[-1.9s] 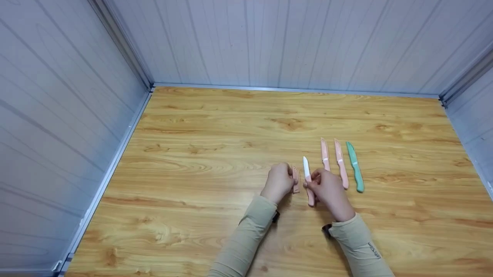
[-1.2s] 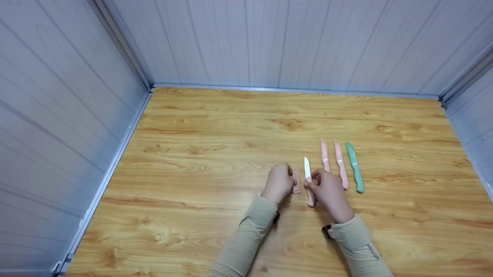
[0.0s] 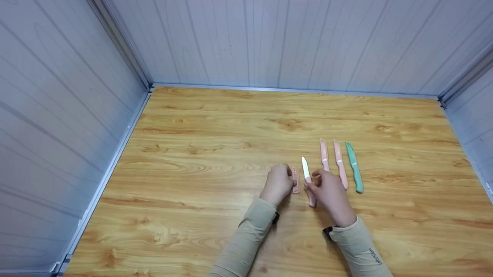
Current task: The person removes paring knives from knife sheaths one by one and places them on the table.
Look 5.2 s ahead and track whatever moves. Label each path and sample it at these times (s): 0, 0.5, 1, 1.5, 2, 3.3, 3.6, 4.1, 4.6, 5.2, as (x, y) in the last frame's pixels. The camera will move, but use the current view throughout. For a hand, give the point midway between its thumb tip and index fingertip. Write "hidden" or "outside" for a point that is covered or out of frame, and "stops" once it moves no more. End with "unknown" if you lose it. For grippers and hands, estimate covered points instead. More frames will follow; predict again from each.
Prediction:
left hand: (289, 178) (291, 170) (309, 163) (317, 157) (322, 152) (322, 155) (322, 154) (321, 155) (322, 156) (329, 157)
right hand: (306, 178) (310, 178) (316, 175) (318, 176) (316, 177) (318, 173) (319, 172) (319, 168) stops

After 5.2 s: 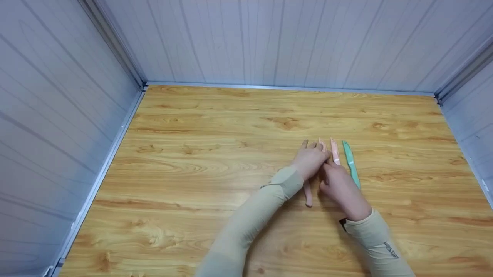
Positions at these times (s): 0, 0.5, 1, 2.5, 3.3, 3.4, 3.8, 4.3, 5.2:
pink paring knife with white blade: hidden hidden (323, 157) (309, 158) (303, 164) (302, 165) (302, 167) (304, 170) (305, 171)
pink knife sheath: (322, 145) (323, 144) hidden (303, 156) (297, 163) (296, 164) (296, 167) (296, 169) (296, 171)
left hand: (325, 156) (325, 155) (319, 152) (299, 157) (297, 163) (297, 164) (298, 167) stops
right hand: (319, 168) (321, 166) (323, 166) (316, 167) (310, 168) (309, 169) (305, 170) (305, 168) (307, 167)

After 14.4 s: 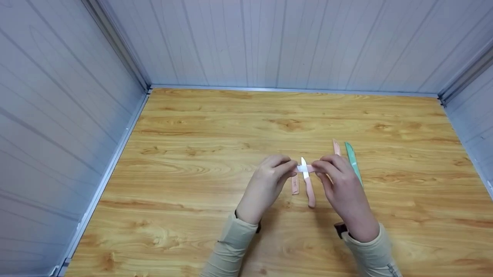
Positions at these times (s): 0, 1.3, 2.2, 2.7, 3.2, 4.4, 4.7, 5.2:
pink paring knife with white blade: (309, 168) (309, 168) (312, 168) (317, 167) (324, 165) (315, 168) (308, 170) (307, 171)
pink knife sheath: (294, 168) (292, 168) (291, 169) (285, 167) (280, 164) (270, 165) stops
left hand: (294, 167) (293, 166) (291, 166) (286, 164) (282, 161) (272, 163) stops
right hand: (312, 167) (314, 167) (315, 167) (321, 166) (328, 165) (313, 171) (306, 174) (303, 173)

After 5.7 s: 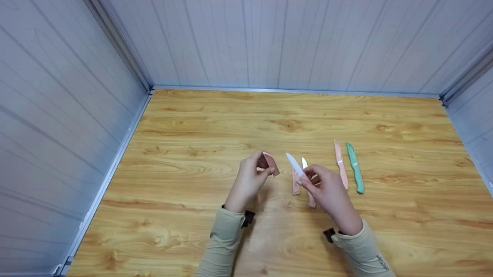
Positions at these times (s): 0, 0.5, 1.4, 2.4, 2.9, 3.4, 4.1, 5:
pink paring knife with white blade: (302, 175) (299, 174) (289, 176) (281, 175) stops
pink knife sheath: (271, 164) (273, 165) (271, 171) (267, 172) stops
left hand: (272, 165) (272, 162) (268, 165) (264, 169) stops
right hand: (298, 176) (296, 176) (287, 176) (279, 171) (276, 175) stops

